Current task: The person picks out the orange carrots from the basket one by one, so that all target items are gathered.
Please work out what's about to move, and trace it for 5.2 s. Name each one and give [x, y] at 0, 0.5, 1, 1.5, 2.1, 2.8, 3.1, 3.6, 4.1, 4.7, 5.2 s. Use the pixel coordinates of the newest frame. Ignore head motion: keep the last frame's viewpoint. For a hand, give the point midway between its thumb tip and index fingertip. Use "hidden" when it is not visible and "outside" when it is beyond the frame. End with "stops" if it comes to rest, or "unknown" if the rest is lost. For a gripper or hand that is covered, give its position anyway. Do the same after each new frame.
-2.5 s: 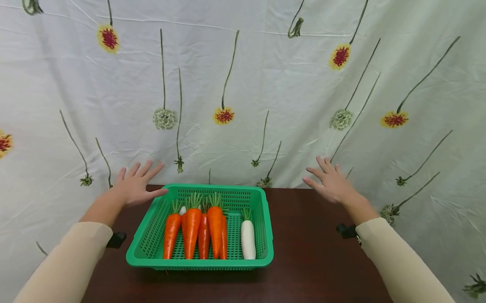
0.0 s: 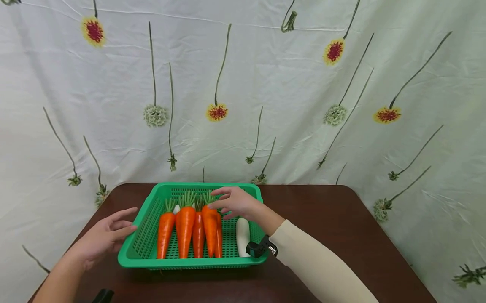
orange carrot: [210, 226] [210, 226] [210, 227] [209, 226] [213, 219] [230, 206] [238, 204] [261, 202] [279, 205] [285, 222] [283, 229]
right hand: [201, 200] [196, 206] [194, 210] [194, 210] [200, 200] [217, 187] [226, 185] [251, 182] [270, 186] [275, 202] [273, 211]

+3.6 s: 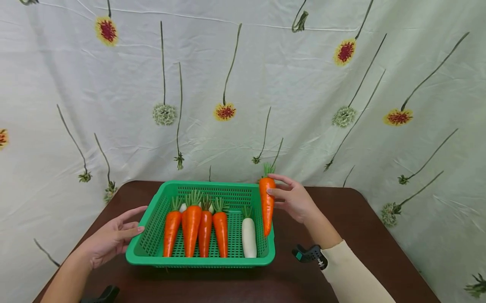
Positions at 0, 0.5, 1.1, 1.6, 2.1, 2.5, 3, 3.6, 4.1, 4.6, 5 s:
orange carrot: [267, 203] [285, 206] [291, 223] [288, 230] [289, 232] [288, 233] [290, 231] [290, 229] stops
right hand: [258, 182] [277, 186] [282, 204] [279, 212] [279, 214] [277, 215] [278, 215] [279, 210] [267, 198] [244, 197] [227, 202]

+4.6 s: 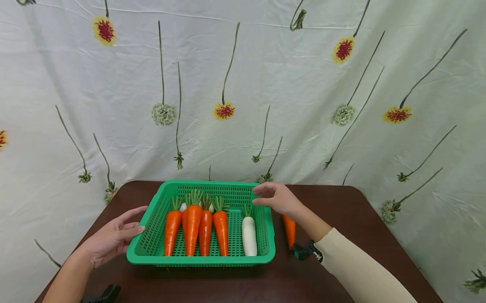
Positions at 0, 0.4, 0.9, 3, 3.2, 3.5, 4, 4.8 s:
orange carrot: [221, 231] [221, 231] [221, 231] [224, 228] [225, 227] [226, 222] [231, 214] [245, 206]
right hand: [244, 196] [227, 201] [214, 207] [209, 216] [210, 213] [212, 207] [218, 197] [232, 187]

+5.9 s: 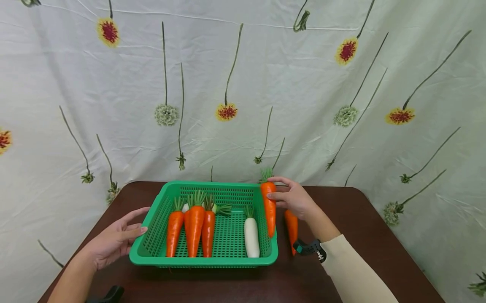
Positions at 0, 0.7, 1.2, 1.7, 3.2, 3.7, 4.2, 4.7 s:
orange carrot: [270, 206] [294, 211] [304, 218] [306, 221] [308, 228] stops
right hand: [258, 188] [281, 193] [292, 200] [295, 204] [296, 212] [297, 213] [297, 209] [288, 201]

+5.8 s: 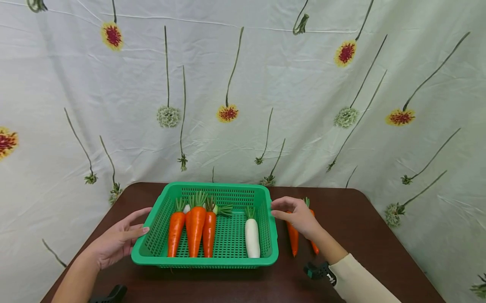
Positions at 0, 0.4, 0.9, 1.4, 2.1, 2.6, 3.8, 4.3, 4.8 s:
orange carrot: [209, 232] [209, 232] [209, 232] [209, 232] [209, 232] [209, 232] [215, 231] [219, 230] [222, 227]
right hand: [262, 209] [255, 206] [241, 206] [225, 205] [205, 206] [200, 212] [201, 217] [206, 214] [208, 209]

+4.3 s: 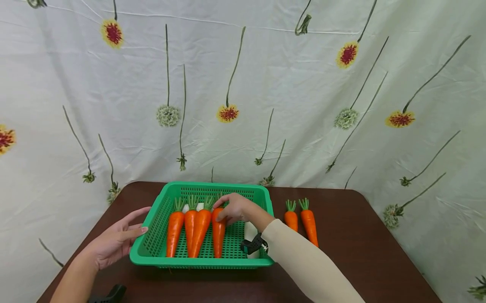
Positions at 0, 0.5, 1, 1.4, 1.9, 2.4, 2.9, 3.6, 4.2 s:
orange carrot: [219, 231] [221, 227] [224, 223] [227, 219] [233, 216] [243, 211] [255, 209] [266, 212] [282, 214]
right hand: [205, 214] [207, 209] [211, 203] [214, 199] [220, 195] [230, 189] [243, 188] [255, 189] [271, 191]

